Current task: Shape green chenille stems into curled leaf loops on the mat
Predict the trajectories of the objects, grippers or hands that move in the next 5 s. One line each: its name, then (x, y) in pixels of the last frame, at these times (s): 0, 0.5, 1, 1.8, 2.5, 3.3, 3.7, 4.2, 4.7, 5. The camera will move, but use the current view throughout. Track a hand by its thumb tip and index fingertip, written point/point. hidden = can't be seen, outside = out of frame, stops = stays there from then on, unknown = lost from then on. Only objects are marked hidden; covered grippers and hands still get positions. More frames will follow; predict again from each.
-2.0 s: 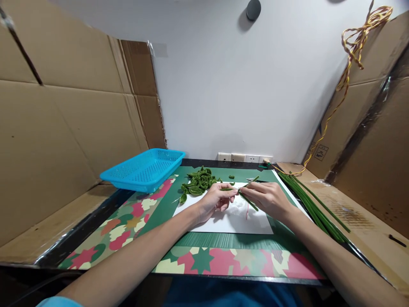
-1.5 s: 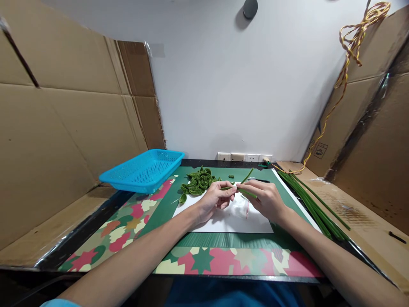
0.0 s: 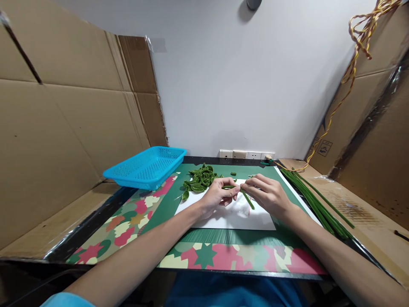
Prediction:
green chenille stem: (240, 188) (240, 187) (240, 187) (239, 181) (240, 185) (241, 188) (240, 187) (240, 186) (236, 181) (238, 180)
left hand: (243, 187)/(235, 193) (242, 187)/(237, 193) (240, 187)/(235, 193) (239, 178)/(234, 187) (241, 182)/(237, 186) (242, 189)/(237, 190) (243, 187)/(237, 190) (240, 190)/(243, 192) (238, 180)/(233, 184) (240, 182)/(237, 183)
right hand: (246, 190)/(239, 189) (244, 185)/(242, 192) (240, 184)/(241, 194) (241, 183)/(242, 189) (240, 187)/(242, 191) (248, 193)/(239, 190) (246, 188)/(239, 189) (241, 185)/(242, 194) (245, 183)/(241, 183) (245, 187)/(237, 179)

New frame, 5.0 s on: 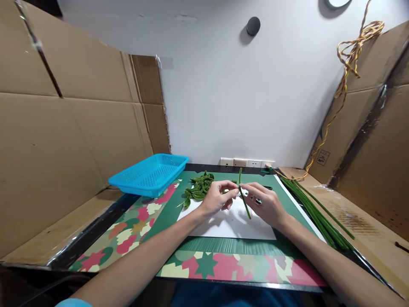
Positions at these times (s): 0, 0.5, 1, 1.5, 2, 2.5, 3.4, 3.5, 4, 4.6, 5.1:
left hand: (242, 190)/(239, 191) (241, 188)/(239, 190) (241, 190)/(240, 194) (238, 186)/(239, 187) (243, 190)/(243, 194) (243, 191)/(242, 195) (238, 185)/(238, 186) (238, 185)/(238, 188) (237, 183)/(236, 188) stops
right hand: (246, 195)/(239, 187) (249, 196)/(236, 183) (246, 195)/(236, 190) (246, 195)/(237, 186) (249, 194)/(238, 191) (248, 195)/(237, 188) (250, 192)/(243, 183) (248, 193)/(242, 183) (245, 194)/(244, 182) (245, 196)/(244, 182) (248, 191)/(247, 178)

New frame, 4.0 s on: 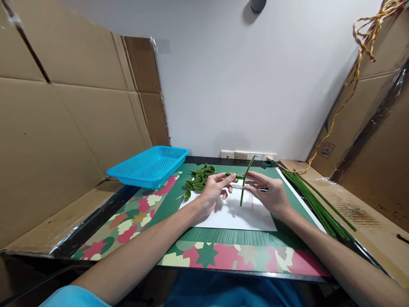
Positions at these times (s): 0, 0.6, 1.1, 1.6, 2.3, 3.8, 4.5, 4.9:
left hand: (237, 175)/(236, 180) (239, 175)/(235, 185) (238, 173)/(234, 183) (237, 174)/(233, 183) (239, 176)/(235, 187) (244, 182)/(245, 187) (243, 181)/(236, 178) (242, 180)/(236, 177)
right hand: (246, 186)/(245, 174) (246, 187)/(245, 174) (249, 183)/(248, 170) (247, 186)/(248, 169) (246, 189)/(246, 173) (247, 190)/(244, 184) (247, 184)/(245, 183) (242, 187)/(241, 189)

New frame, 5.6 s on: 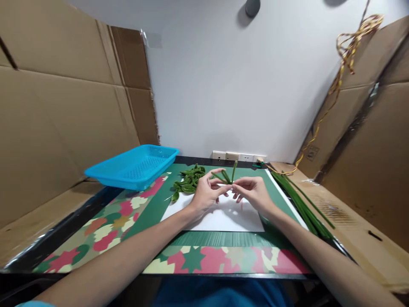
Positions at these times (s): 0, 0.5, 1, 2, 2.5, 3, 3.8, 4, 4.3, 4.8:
left hand: (234, 186)/(225, 171) (232, 184)/(226, 181) (234, 186)/(233, 185) (236, 188)/(232, 192) (231, 181)/(228, 185) (237, 187)/(235, 189) (233, 184)/(230, 187) stops
right hand: (231, 186)/(231, 188) (229, 185)/(229, 186) (232, 181)/(230, 183) (234, 180)/(234, 180) (234, 178)/(235, 182) (237, 178)/(238, 177) (236, 188)/(229, 189) (234, 186)/(230, 185) (234, 184)/(233, 179) (232, 186)/(233, 191)

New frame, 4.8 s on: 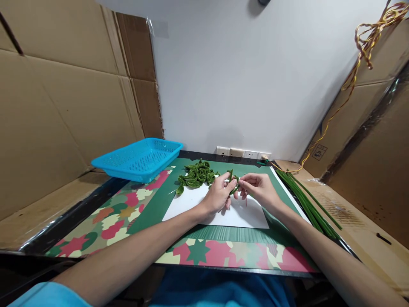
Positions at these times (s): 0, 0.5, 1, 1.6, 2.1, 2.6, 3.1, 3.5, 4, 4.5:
left hand: (239, 179)/(237, 185) (238, 176)/(236, 179) (241, 179)/(237, 186) (244, 182)/(239, 187) (246, 185)/(241, 191) (240, 177)/(240, 187) stops
right hand: (238, 181)/(238, 186) (238, 183)/(237, 188) (238, 182)/(238, 190) (240, 178)/(237, 178) (240, 177)/(241, 184) (241, 179)/(239, 179) (240, 183)/(234, 175) (241, 181)/(241, 184) (241, 183)/(239, 186) (240, 186)/(238, 187)

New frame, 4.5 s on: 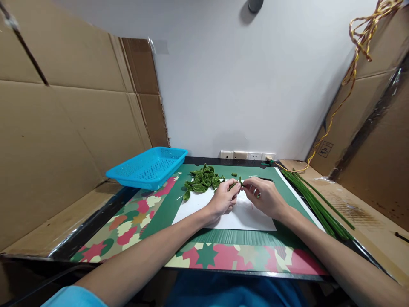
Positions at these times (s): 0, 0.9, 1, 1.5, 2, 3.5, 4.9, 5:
right hand: (245, 188)/(243, 189) (247, 188)/(239, 184) (247, 188)/(238, 184) (248, 189)/(242, 185) (245, 189)/(241, 190) (245, 189)/(244, 194) (246, 189)/(253, 199) (246, 187)/(253, 200)

